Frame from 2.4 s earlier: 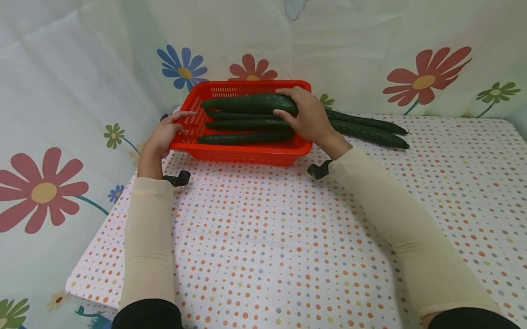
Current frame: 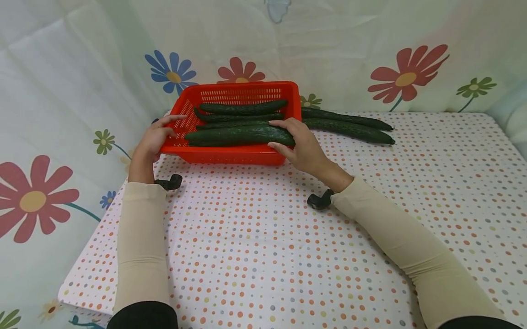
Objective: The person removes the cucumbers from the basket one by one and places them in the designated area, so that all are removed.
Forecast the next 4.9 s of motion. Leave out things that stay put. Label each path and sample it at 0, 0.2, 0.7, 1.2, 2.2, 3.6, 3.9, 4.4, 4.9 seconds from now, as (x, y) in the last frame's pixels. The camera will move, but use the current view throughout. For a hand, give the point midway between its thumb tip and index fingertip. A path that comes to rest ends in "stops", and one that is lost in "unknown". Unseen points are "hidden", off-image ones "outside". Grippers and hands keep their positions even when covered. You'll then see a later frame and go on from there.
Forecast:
thick dark green cucumber: (240, 135) (242, 132) (249, 132) (261, 122) (330, 98) (335, 123) (335, 127) (338, 134) (339, 137)
right hand: (281, 135) (283, 134) (290, 131) (307, 120) (388, 90) (371, 113) (373, 119) (374, 132) (374, 138)

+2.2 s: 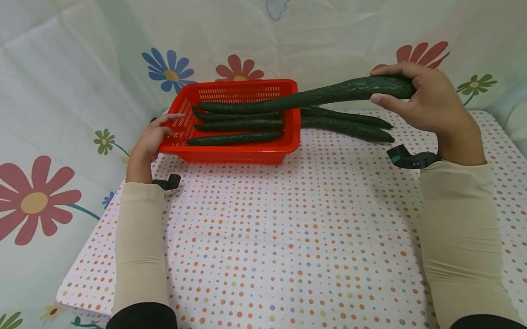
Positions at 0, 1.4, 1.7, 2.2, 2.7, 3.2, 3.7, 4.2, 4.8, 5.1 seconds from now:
thick dark green cucumber: (331, 94) (335, 120) (334, 125) (338, 132) (338, 135) (339, 138) stops
right hand: (387, 88) (370, 111) (371, 117) (372, 130) (373, 136) (372, 140) (372, 142) (372, 142) (370, 137) (364, 135)

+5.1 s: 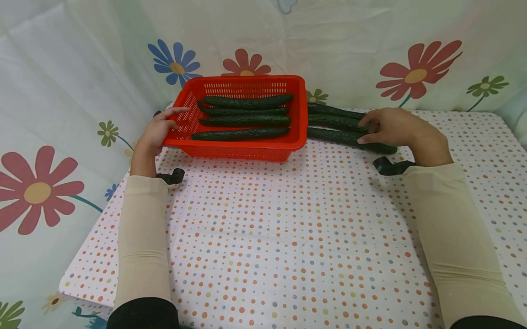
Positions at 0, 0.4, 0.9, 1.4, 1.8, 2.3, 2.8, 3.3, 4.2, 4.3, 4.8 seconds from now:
right hand: (371, 134) (355, 136) (329, 134) (309, 140) (308, 139) (295, 125) (284, 127) (280, 127) (277, 137) stops

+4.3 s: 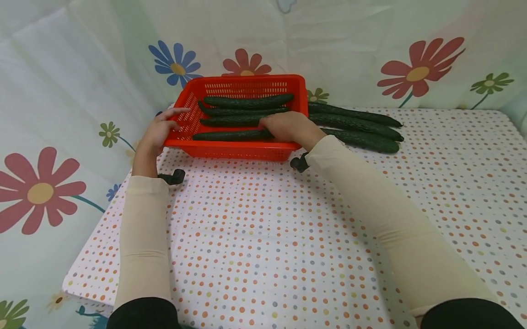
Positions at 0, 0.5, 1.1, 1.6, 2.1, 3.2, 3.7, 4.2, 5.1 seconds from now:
long dark green cucumber: (241, 135) (241, 138) (241, 138) (246, 141) (245, 141) (247, 136) (246, 135) (244, 132) (237, 121)
right hand: (276, 138) (275, 139) (275, 140) (279, 141) (282, 142) (271, 132) (265, 129) (262, 129) (264, 116)

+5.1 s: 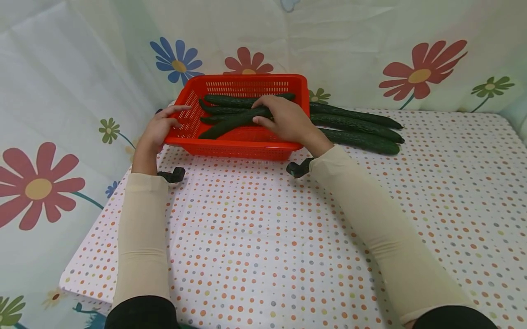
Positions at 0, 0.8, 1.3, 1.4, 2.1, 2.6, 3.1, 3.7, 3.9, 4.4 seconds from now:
long dark green cucumber: (238, 120) (235, 107) (236, 106) (235, 106) (239, 108) (253, 101) (297, 104) (340, 124) (353, 127) (381, 129)
right hand: (266, 116) (271, 105) (274, 104) (274, 104) (280, 107) (299, 102) (346, 109) (392, 129) (402, 135) (435, 135)

